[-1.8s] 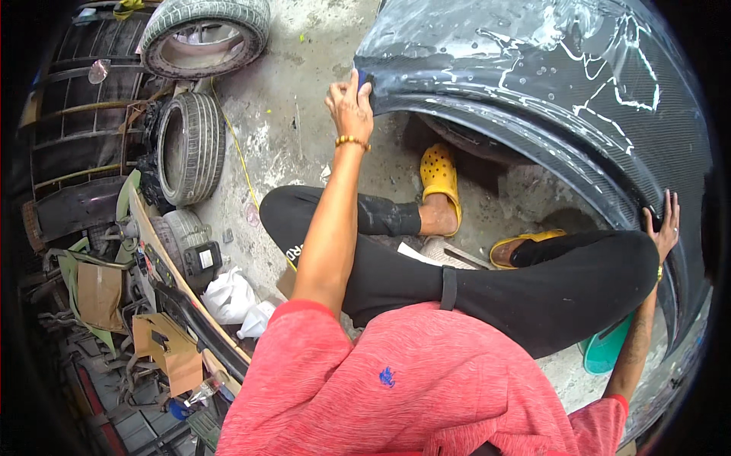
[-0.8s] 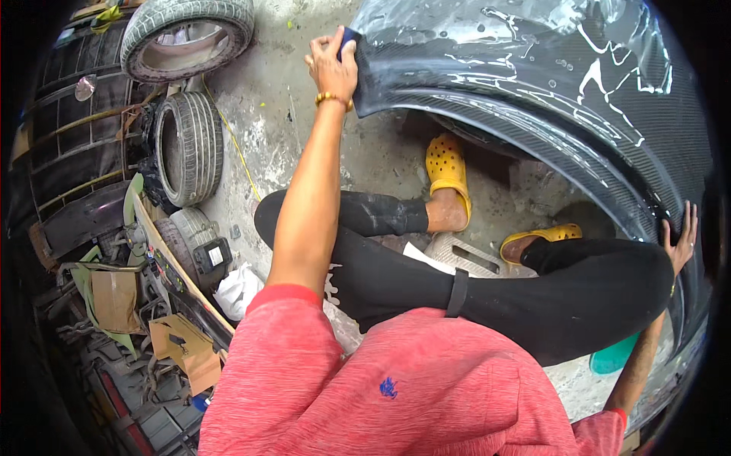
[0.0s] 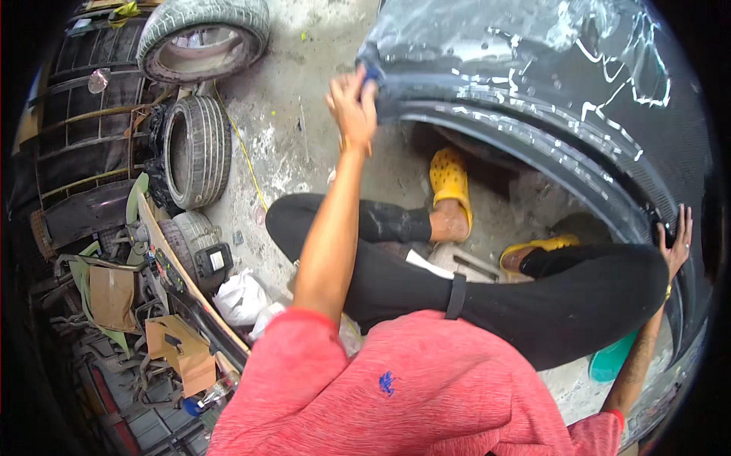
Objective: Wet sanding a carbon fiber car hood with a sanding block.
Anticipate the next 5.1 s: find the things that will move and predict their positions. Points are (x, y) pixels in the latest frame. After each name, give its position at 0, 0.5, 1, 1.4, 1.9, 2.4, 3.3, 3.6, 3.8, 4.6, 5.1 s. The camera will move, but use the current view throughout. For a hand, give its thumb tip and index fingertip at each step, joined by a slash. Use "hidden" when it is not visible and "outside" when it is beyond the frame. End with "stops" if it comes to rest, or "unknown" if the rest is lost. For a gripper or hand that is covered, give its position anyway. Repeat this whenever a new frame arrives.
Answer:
blue sanding block: (369, 78) (392, 96) (368, 46) (375, 81) (381, 118) (410, 114) (533, 142) (423, 114) (576, 174) (493, 114) (541, 134)
black sandpaper sheet: (367, 82) (387, 101) (365, 49) (371, 86) (376, 121) hidden hidden hidden hidden hidden hidden
left hand: (374, 91)/(366, 73) (391, 93)/(389, 73) (377, 58)/(369, 41) (379, 102)/(372, 81) (402, 124)/(409, 100) (416, 126)/(423, 103) (521, 155)/(530, 136) (430, 118)/(421, 96) (559, 188)/(572, 167) (474, 126)/(487, 114) (518, 134)/(532, 124)

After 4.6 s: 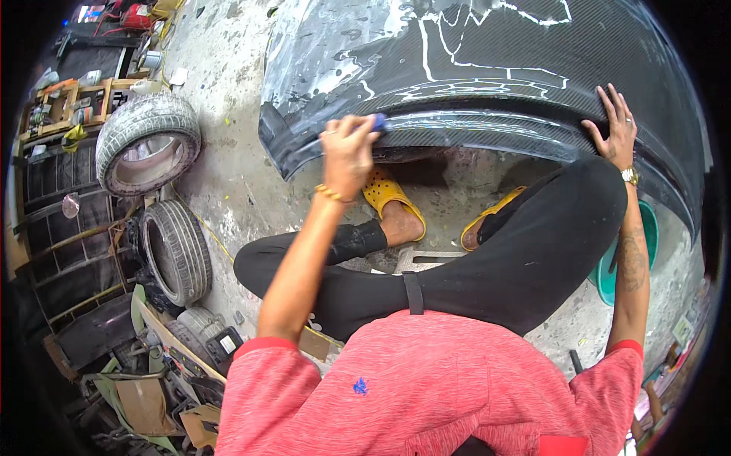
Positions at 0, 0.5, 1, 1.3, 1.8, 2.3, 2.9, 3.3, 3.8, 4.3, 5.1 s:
blue sanding block: (375, 123) (416, 116) (351, 130) (440, 114) (393, 137) (397, 152) (390, 156) (389, 135) (443, 138) (414, 155) (428, 131)
black sandpaper sheet: hidden hidden hidden hidden (395, 137) (410, 144) (422, 130) (465, 99) (460, 172) (444, 144) (440, 172)
left hand: (364, 141)/(368, 125) (397, 128)/(403, 113) (353, 138)/(359, 121) (426, 130)/(430, 118) (365, 118)/(390, 108) (391, 129)/(396, 124) (396, 127)/(384, 103) (375, 124)/(383, 103) (457, 150)/(455, 117) (420, 147)/(412, 120) (436, 149)/(441, 113)

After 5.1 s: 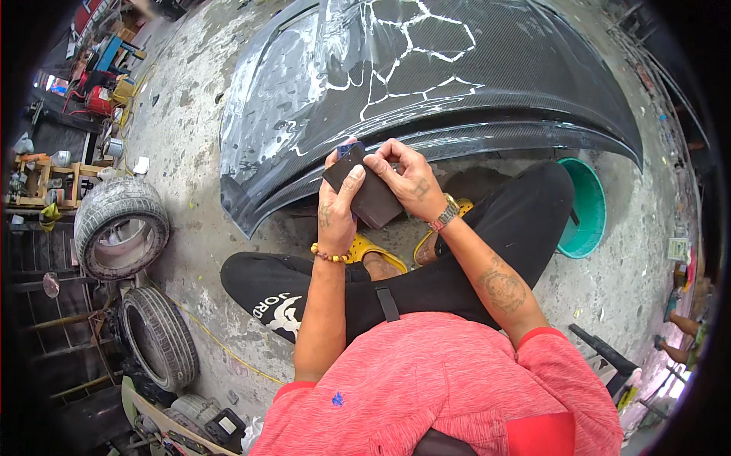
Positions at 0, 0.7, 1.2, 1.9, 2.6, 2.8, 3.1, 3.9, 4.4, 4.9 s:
blue sanding block: (346, 160) hidden hidden hidden hidden hidden hidden hidden (326, 172) (395, 177)
black sandpaper sheet: (364, 188) (362, 181) (360, 180) (352, 184) (361, 178) (363, 177) (347, 185) (341, 185) (339, 183) (387, 189)
left hand: (353, 169)/(354, 145) (330, 174)/(358, 154) (335, 174)/(344, 147) (314, 178)/(346, 150) (333, 165)/(364, 151) (333, 162)/(360, 147) (314, 174)/(337, 149) (305, 178)/(328, 158) (328, 180)/(311, 161) (391, 201)/(378, 167)
right hand: (368, 160)/(375, 164) (377, 157)/(385, 156) (372, 157)/(381, 157) (360, 158)/(369, 156) (371, 151)/(380, 150) (370, 152)/(380, 144) (348, 162)/(351, 154) (360, 204)/(363, 189) (377, 192)/(384, 172) (391, 176)/(387, 174)

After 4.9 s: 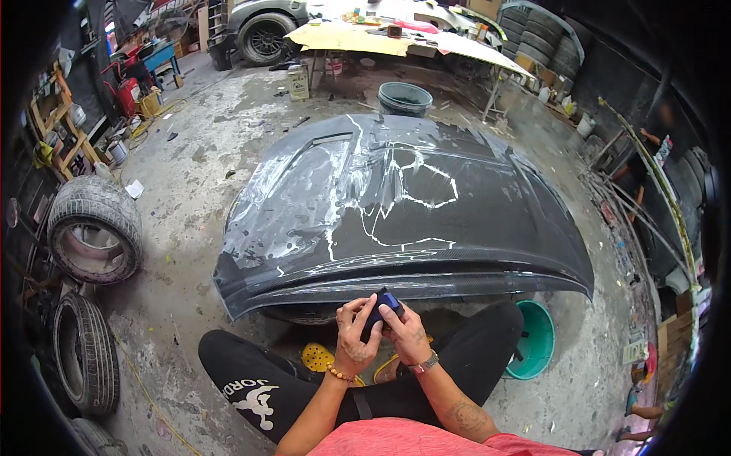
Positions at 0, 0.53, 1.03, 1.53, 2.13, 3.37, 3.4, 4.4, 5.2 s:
blue sanding block: (385, 308) (383, 310) (260, 234) (261, 270) (265, 284) (327, 253) (334, 253) (344, 255) (347, 259)
black sandpaper sheet: (376, 316) (378, 318) (260, 246) (260, 279) (263, 293) (327, 255) (333, 256) (346, 276) (366, 264)
left hand: (377, 326)/(375, 298) (389, 326)/(377, 288) (281, 257)/(258, 219) (277, 291)/(260, 260) (285, 299)/(273, 273) (330, 256)/(325, 242) (339, 257)/(336, 244) (341, 257)/(344, 245) (349, 257)/(355, 254)
right hand: (382, 307)/(376, 304) (377, 315)/(381, 297) (621, 320)/(673, 266) unknown

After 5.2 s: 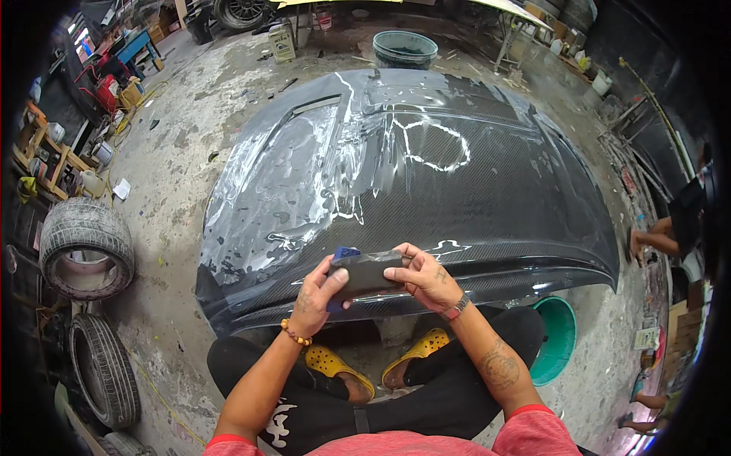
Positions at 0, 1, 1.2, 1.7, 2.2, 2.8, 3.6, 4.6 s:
blue sanding block: (342, 271) (355, 275) (356, 274) (358, 278) (361, 282) (373, 280) (334, 283) (343, 267)
black sandpaper sheet: (368, 275) (362, 288) (361, 289) (363, 294) (355, 296) (368, 296) (333, 281) (350, 279)
left hand: (343, 271)/(353, 260) (345, 270)/(364, 250) (351, 272)/(366, 258) (350, 272)/(367, 269) (349, 279)/(366, 269) (372, 292)/(358, 251) (280, 247)/(335, 259) (305, 254)/(344, 254)
right hand: (390, 272)/(387, 258) (378, 272)/(366, 252) (380, 274)/(369, 255) (379, 276)/(370, 260) (379, 268)/(377, 260) (374, 308)/(380, 264) (365, 280)/(354, 281) (352, 311)/(364, 279)

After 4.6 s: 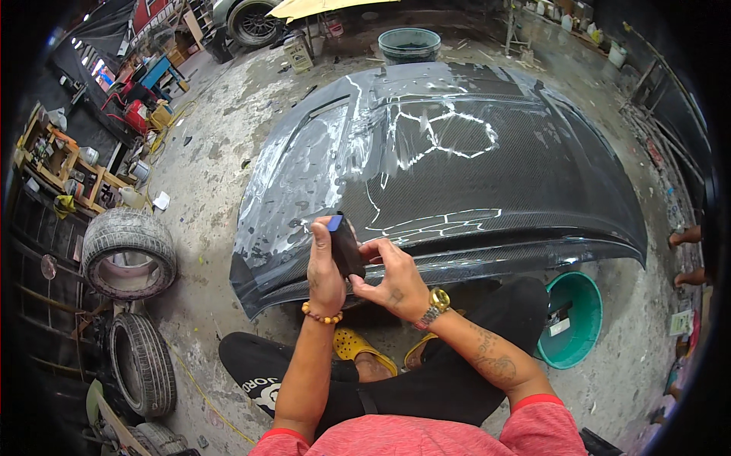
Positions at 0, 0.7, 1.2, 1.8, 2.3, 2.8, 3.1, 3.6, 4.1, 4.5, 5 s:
blue sanding block: (340, 237) (369, 288) (342, 293) (351, 288) (359, 283) (350, 274) (364, 268) (408, 262) (449, 251) (338, 276) (346, 272)
black sandpaper sheet: (347, 247) (366, 288) hidden hidden hidden hidden hidden hidden hidden hidden hidden
left hand: (304, 224)/(342, 227) (375, 287)/(363, 283) (350, 292)/(338, 284) (425, 266)/(417, 266) (368, 278)/(356, 282) (336, 287)/(337, 274) (375, 271)/(377, 259) (400, 276)/(401, 266) (441, 264)/(443, 260) (336, 284)/(338, 274) (346, 279)/(349, 268)
right hand: (351, 277)/(362, 249) (583, 291)/(584, 288) (538, 314)/(533, 321) (525, 227)/(521, 227) (515, 239)/(527, 207) unknown

